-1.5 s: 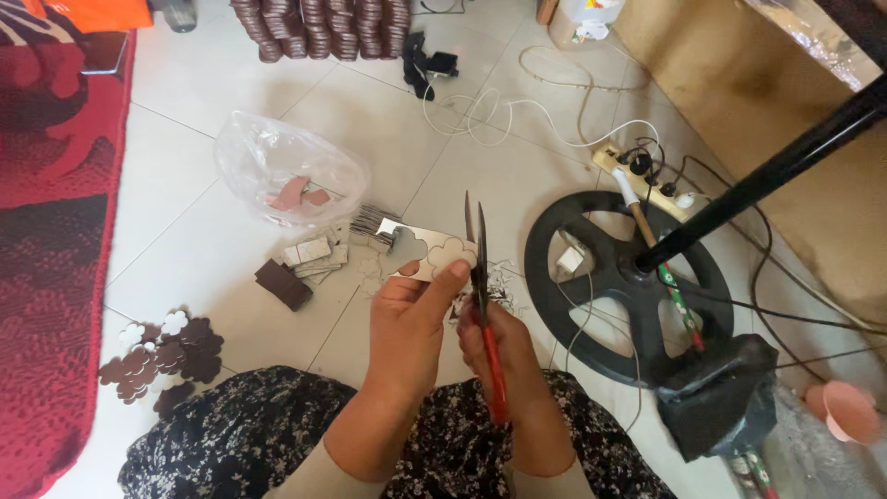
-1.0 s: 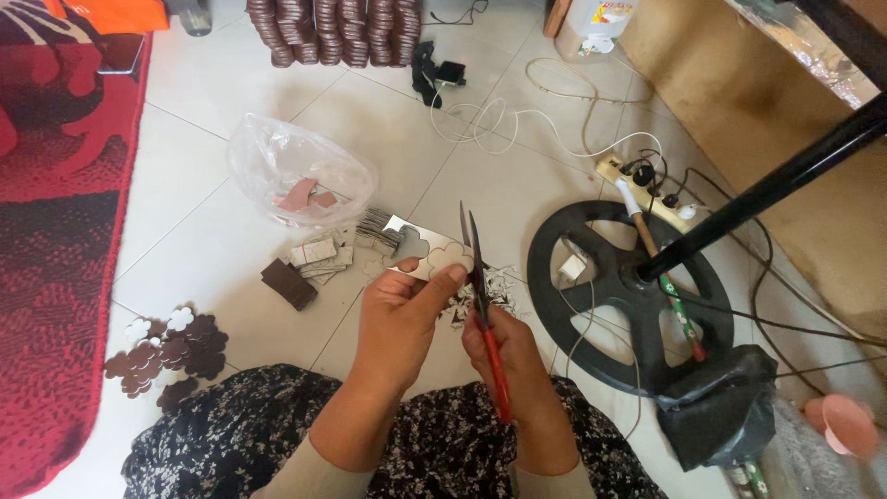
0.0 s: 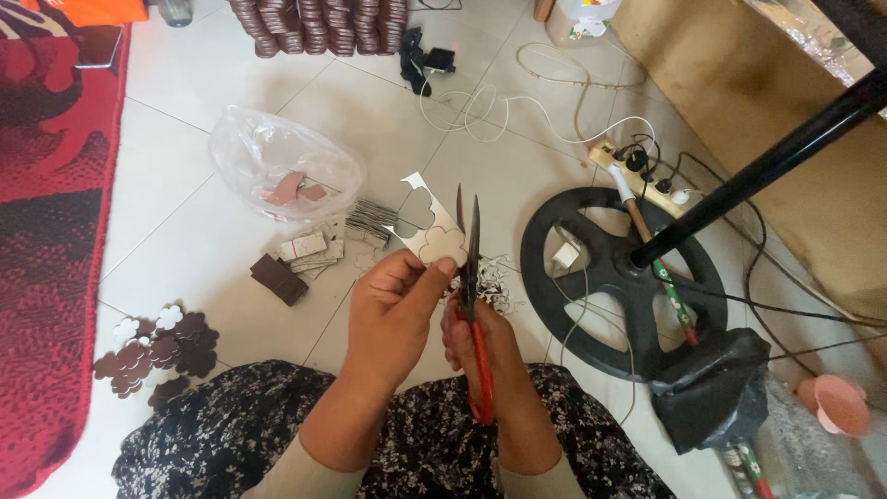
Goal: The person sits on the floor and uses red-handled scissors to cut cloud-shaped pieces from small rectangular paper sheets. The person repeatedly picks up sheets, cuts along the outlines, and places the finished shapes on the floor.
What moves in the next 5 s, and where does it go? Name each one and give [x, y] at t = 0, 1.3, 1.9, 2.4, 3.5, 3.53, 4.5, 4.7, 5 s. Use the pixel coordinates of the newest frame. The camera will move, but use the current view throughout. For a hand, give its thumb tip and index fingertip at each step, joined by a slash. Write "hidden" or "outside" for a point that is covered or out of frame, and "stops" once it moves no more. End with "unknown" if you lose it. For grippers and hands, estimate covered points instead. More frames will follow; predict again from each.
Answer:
red-handled scissors: [471, 302] [479, 308] [475, 311] [474, 314] [491, 319] [491, 320] [501, 315] stops
paper sheet with cloud outline: [435, 236] [441, 247] [438, 247] [440, 247] [465, 262] [465, 262] [474, 282] stops
left hand: [444, 265]/[450, 271] [445, 269]/[436, 284] [442, 269]/[412, 289] [443, 260]/[432, 283] [469, 278]/[463, 267] [469, 278]/[464, 266] [478, 287]/[464, 282] stops
right hand: [458, 319]/[443, 310] [461, 328]/[462, 338] [460, 339]/[464, 343] [455, 338]/[460, 340] [494, 349]/[459, 314] [493, 347]/[457, 316] [498, 338]/[463, 327] stops

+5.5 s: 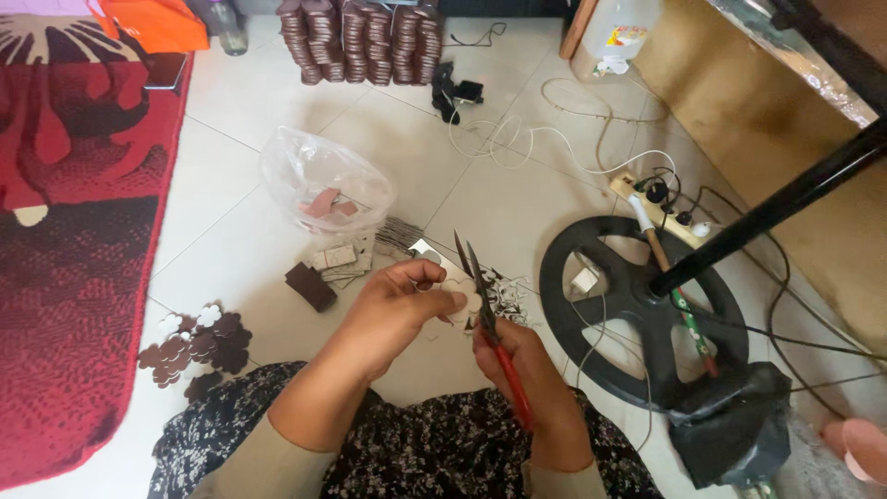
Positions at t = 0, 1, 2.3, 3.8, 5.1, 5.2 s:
red-handled scissors: [488, 326] [467, 320] [438, 335] [473, 380] [456, 361] [456, 359]
paper sheet with cloud outline: [452, 288] [437, 268] [404, 289] [446, 330] [423, 317] [422, 316]
left hand: [456, 297]/[452, 285] [450, 291]/[452, 287] [414, 302]/[416, 306] [454, 348]/[464, 346] [428, 332]/[438, 334] [427, 332]/[435, 335]
right hand: [472, 348]/[477, 350] [468, 314]/[454, 329] [428, 333]/[428, 337] [451, 405]/[450, 390] [440, 378]/[440, 379] [438, 381]/[439, 376]

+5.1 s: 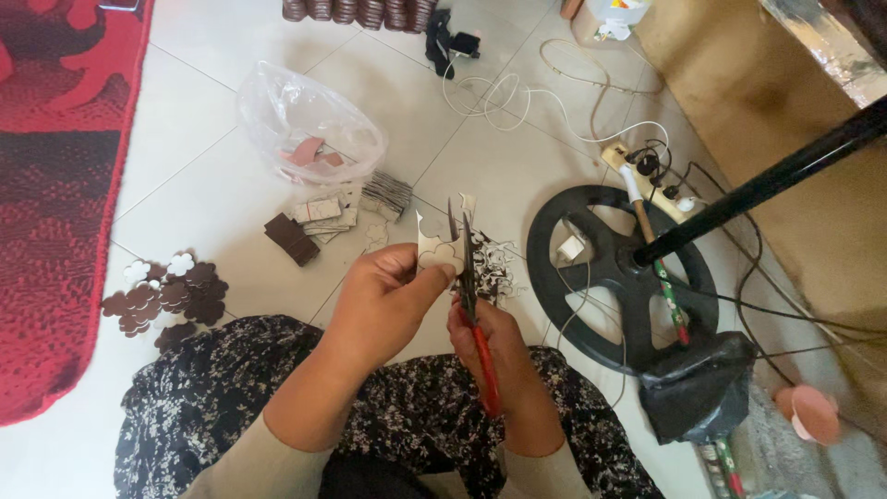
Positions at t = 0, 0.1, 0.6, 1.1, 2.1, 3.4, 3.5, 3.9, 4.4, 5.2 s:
red-handled scissors: [470, 305] [469, 303] [471, 305] [488, 294] [487, 294] [485, 285] [484, 287] [483, 285] [486, 286] [475, 292]
paper sheet with cloud outline: [441, 254] [439, 252] [441, 250] [471, 237] [462, 236] [466, 245] [466, 249] [466, 249] [470, 254] [453, 259]
left hand: [446, 269]/[456, 273] [444, 270]/[452, 274] [448, 267]/[459, 268] [474, 258]/[483, 251] [466, 253]/[467, 263] [464, 249]/[461, 240] [465, 251]/[462, 243] [464, 251]/[460, 246] [469, 256]/[468, 258] [449, 259]/[448, 256]
right hand: [454, 321]/[449, 324] [450, 324]/[448, 321] [458, 327]/[457, 330] [467, 308]/[462, 305] [471, 310]/[467, 308] [478, 309]/[454, 291] [480, 307]/[454, 304] [483, 305]/[448, 290] [470, 298]/[462, 297] [458, 309]/[457, 310]

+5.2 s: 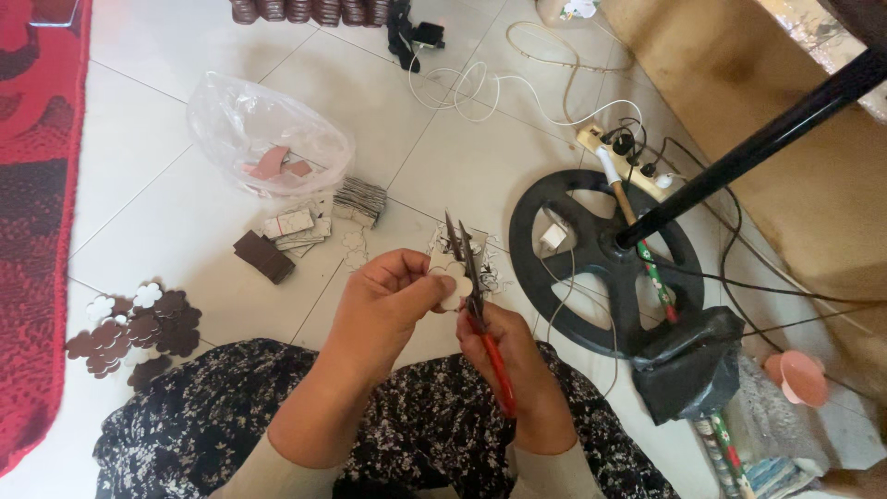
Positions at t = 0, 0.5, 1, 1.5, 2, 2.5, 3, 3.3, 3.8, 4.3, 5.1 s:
red-handled scissors: [475, 310] [477, 315] [479, 313] [480, 313] [478, 300] [475, 287] [476, 289] [475, 291] [475, 292] [473, 295] [480, 295]
paper sheet with cloud outline: [449, 280] [448, 283] [449, 281] [450, 276] [450, 255] [445, 237] [447, 245] [446, 247] [444, 248] [439, 249] [453, 245]
left hand: [445, 280]/[443, 277] [445, 277]/[448, 278] [450, 273]/[453, 280] [452, 274]/[449, 280] [453, 261]/[451, 259] [451, 248]/[456, 249] [453, 252]/[456, 263] [452, 255]/[457, 259] [451, 256]/[458, 261] [446, 259]/[435, 279] [461, 259]/[459, 274]
right hand: [459, 332]/[457, 330] [471, 343]/[461, 340] [462, 335]/[461, 333] [466, 339]/[474, 346] [465, 322]/[472, 331] [457, 301]/[452, 308] [461, 306]/[450, 296] [459, 312]/[452, 310] [456, 308]/[452, 310] [455, 309]/[455, 321] [464, 316]/[457, 317]

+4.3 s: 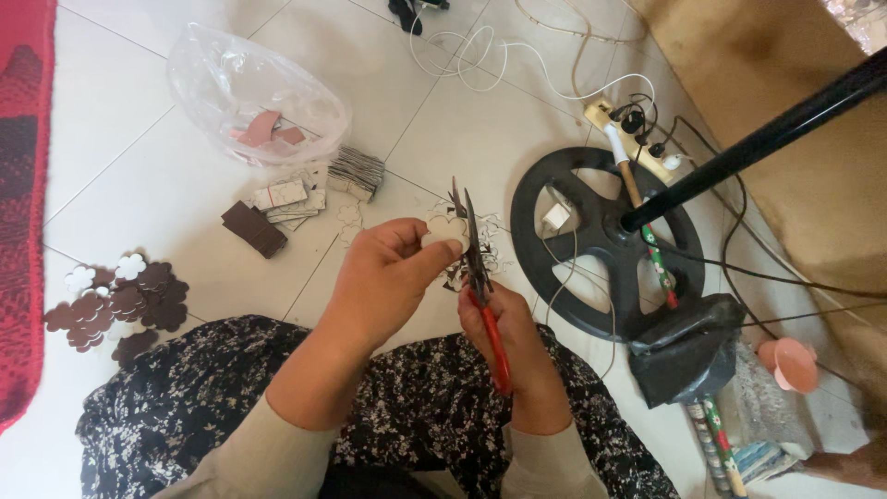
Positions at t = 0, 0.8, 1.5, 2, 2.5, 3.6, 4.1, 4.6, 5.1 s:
paper sheet with cloud outline: [445, 234] [461, 230] [464, 235] [456, 239] [460, 235] [452, 248] [455, 250] [465, 261] [468, 260]
left hand: [453, 245]/[440, 266] [470, 247]/[466, 262] [471, 253]/[454, 273] [461, 257]/[439, 273] [464, 241]/[444, 258] [451, 251]/[447, 241] [453, 251]/[445, 243] [466, 265]/[461, 256] [472, 260]/[466, 261]
right hand: [459, 298]/[458, 308] [470, 305]/[461, 305] [472, 313]/[469, 315] [467, 317]/[469, 318] [467, 313]/[470, 317] [472, 312]/[450, 302] [473, 310]/[458, 311] [480, 313]/[450, 298] [466, 300]/[454, 286]

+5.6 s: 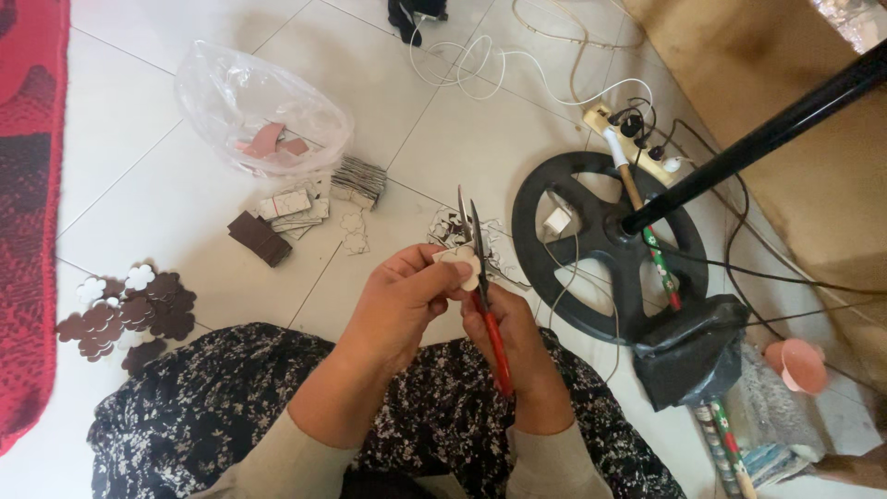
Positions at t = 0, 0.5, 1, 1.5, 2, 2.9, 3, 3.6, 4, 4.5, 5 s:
red-handled scissors: [481, 291] [481, 292] [480, 292] [479, 294] [478, 292] [468, 294] [467, 293] [471, 291] [474, 292] [474, 291] [493, 271]
paper sheet with cloud outline: [459, 266] [453, 267] [454, 266] [452, 265] [452, 260] [437, 258] [436, 258] [442, 250] [446, 251] [444, 246] [436, 240]
left hand: [460, 266]/[456, 264] [459, 258]/[460, 260] [458, 257]/[464, 260] [455, 258]/[458, 261] [459, 251]/[459, 258] [443, 256]/[444, 256] [440, 257]/[438, 259] [447, 250]/[435, 265] [455, 251]/[451, 258] [452, 249]/[444, 262] [447, 250]/[450, 236]
right hand: [466, 311]/[460, 308] [462, 313]/[465, 312] [465, 319]/[462, 304] [463, 322]/[462, 314] [462, 307]/[460, 306] [454, 320]/[462, 325] [454, 319]/[464, 325] [457, 316]/[459, 318] [458, 314]/[458, 318] [462, 316]/[463, 321] [487, 278]/[469, 297]

